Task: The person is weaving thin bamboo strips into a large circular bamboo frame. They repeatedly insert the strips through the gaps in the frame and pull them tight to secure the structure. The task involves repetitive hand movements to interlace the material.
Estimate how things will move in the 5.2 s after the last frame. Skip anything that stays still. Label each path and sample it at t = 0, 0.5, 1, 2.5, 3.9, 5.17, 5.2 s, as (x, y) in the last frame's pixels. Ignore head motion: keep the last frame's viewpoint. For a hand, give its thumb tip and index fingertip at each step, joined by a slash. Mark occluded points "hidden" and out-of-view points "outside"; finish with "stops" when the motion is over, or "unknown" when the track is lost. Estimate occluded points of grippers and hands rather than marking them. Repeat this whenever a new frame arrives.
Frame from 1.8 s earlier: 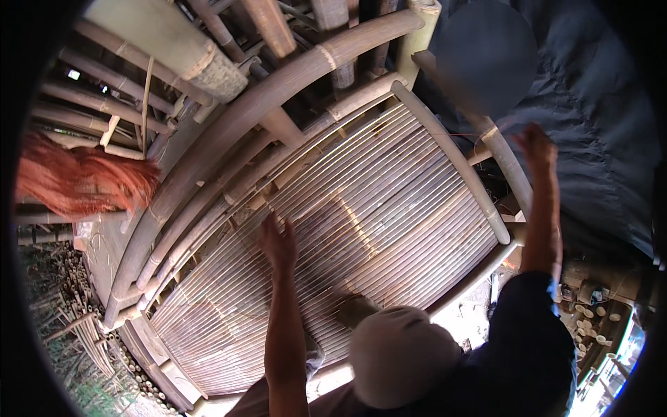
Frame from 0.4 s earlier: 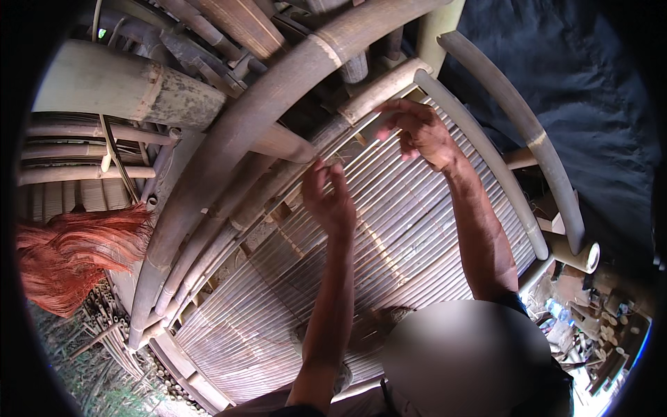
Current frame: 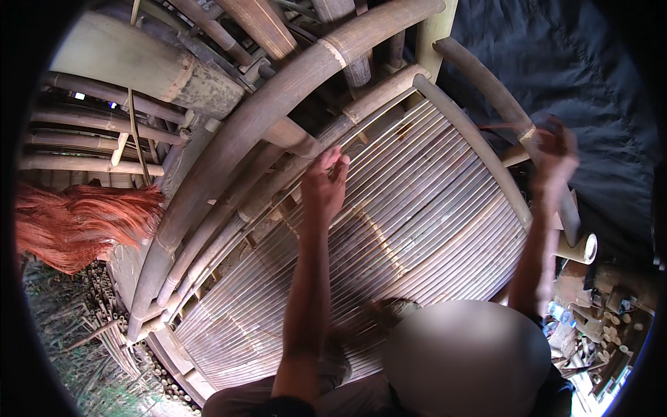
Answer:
long thin bamboo slat: (273, 202) (273, 202) (273, 214) (272, 227) (283, 218) stops
thin orange binding string: (490, 127) (447, 165) (496, 170) hidden hidden (369, 132) (368, 132)
left hand: (345, 154)/(340, 146) (376, 143)/(365, 154) (373, 147)/(369, 157) (256, 238)/(252, 234) (367, 138)/(359, 146) (333, 151)/(343, 146) (337, 154)/(349, 148)
right hand: (514, 144)/(521, 126) (538, 173)/(546, 166) (384, 155)/(396, 174) (379, 123)/(373, 112) (611, 137)/(617, 131) (399, 122)/(389, 105) (399, 119)/(387, 102)

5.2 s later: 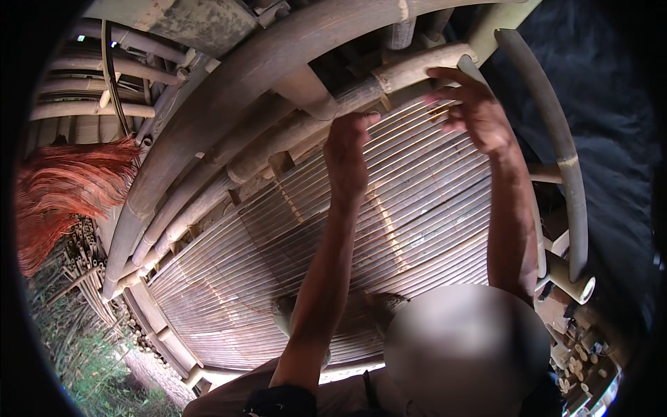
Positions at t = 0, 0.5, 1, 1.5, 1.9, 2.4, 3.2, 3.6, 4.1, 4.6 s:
thin orange binding string: (401, 106) (356, 119) (436, 90) (508, 73) (513, 123) (491, 109) stops
thin orange binding string: hidden hidden hidden hidden hidden hidden (261, 306) (280, 303) (286, 234) (220, 261)
left hand: (356, 125)/(371, 120) (287, 188)/(302, 133) (352, 126)/(345, 129) (356, 124)/(349, 130) (351, 127)/(344, 130) (377, 258)/(366, 223) (238, 213)/(233, 202) (258, 193)/(255, 187) (260, 191)/(256, 189) (252, 193)/(252, 188)
right hand: (437, 99)/(424, 76) (431, 109)/(433, 87) (598, 206)/(597, 190) (604, 75)/(582, 57) (534, 148)/(530, 144) (606, 166)/(617, 152) (295, 246)/(300, 239) (303, 256)/(316, 256) (299, 284)/(317, 273) unknown

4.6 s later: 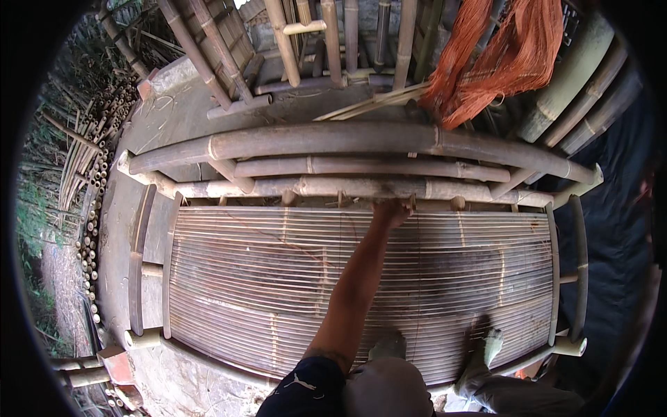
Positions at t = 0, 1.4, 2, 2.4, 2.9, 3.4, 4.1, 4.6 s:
thin orange binding string: (302, 248) (388, 231) (399, 230) (372, 304) (445, 218) (461, 239) hidden hidden
thin orange binding string: hidden hidden hidden hidden hidden hidden (336, 207) (377, 256)
left hand: (400, 209)/(390, 206) (379, 213)/(373, 200) (414, 214)/(425, 223) (396, 210)/(392, 207) (389, 211)/(384, 209) (399, 216)/(390, 207) (319, 215)/(313, 222) (378, 269)/(373, 277)

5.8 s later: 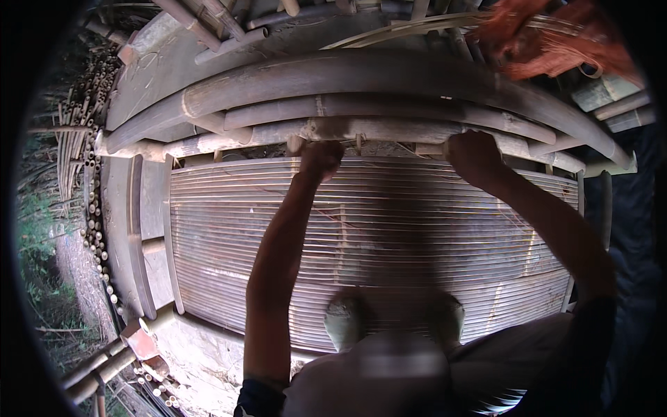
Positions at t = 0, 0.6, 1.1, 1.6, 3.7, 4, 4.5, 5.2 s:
thin orange binding string: (406, 151) (356, 168) (371, 155) (403, 213) hidden hidden hidden hidden
left hand: (341, 148)/(340, 147) (359, 161)/(357, 163) (351, 158)/(348, 155) (361, 155)/(357, 155) unknown
right hand: (455, 153)/(459, 152) (359, 161)/(363, 165) (379, 183)/(388, 157) (515, 254)/(469, 262) (383, 200)/(362, 197) (457, 194)/(449, 196) (405, 229)/(403, 219) (250, 176)/(255, 170)

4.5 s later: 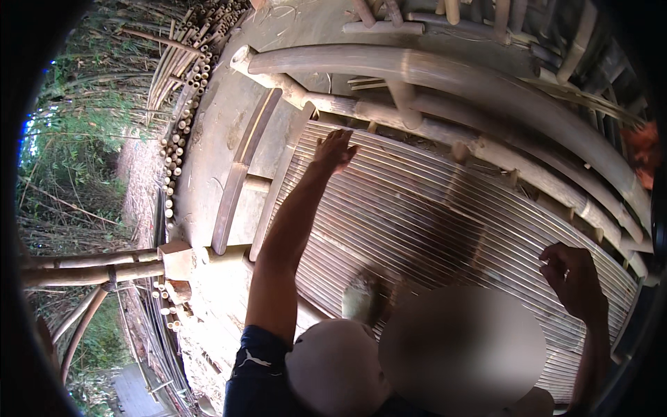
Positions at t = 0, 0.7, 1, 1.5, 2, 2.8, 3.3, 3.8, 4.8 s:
thin orange binding string: hidden (382, 153) (377, 147) (403, 146) (413, 145) (403, 145) (390, 161) (397, 160) (375, 145)
left hand: (360, 146)/(351, 130) (362, 138)/(353, 134) (365, 139)/(364, 136) (373, 142)/(372, 137) (373, 140)/(367, 135) (367, 140)/(367, 137) (385, 159)/(389, 149) (365, 137)/(365, 137) (365, 128)/(366, 130)
right hand: (546, 269)/(546, 260) (397, 163)/(405, 159) (387, 159)/(394, 154) (414, 173)/(417, 159) (447, 155)/(458, 141) (445, 152)/(447, 153) (392, 165)/(396, 166) (423, 143)/(429, 147) (384, 152)/(387, 162)

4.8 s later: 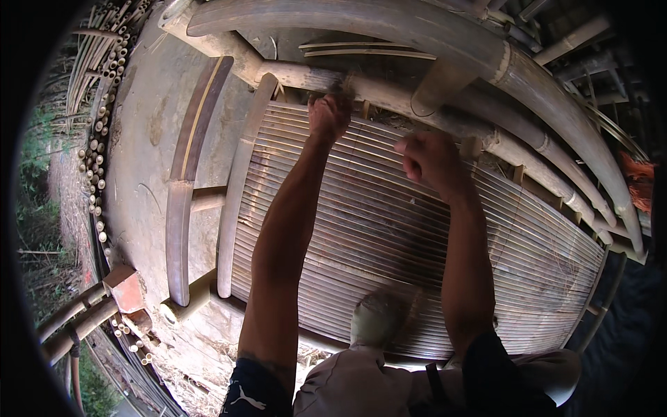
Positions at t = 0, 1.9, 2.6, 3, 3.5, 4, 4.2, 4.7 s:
bundle of long thin bamboo strips: (590, 106) (590, 106) (590, 106) (590, 106) (590, 106) (590, 106) hidden (615, 112)
thin orange binding string: (373, 130) (403, 142) (386, 168) hidden hidden hidden hidden hidden
left hand: (350, 105)/(347, 107) (359, 119)/(356, 115) (352, 120)/(351, 117) (358, 122)/(357, 107) (341, 194)/(333, 161) (583, 111)/(587, 88) (582, 93)/(571, 78) (554, 113)/(545, 108)
right hand: (403, 148)/(404, 159) (481, 162)/(445, 148) (421, 229)/(442, 227) (448, 237)/(466, 193) (591, 249)/(596, 236) unknown

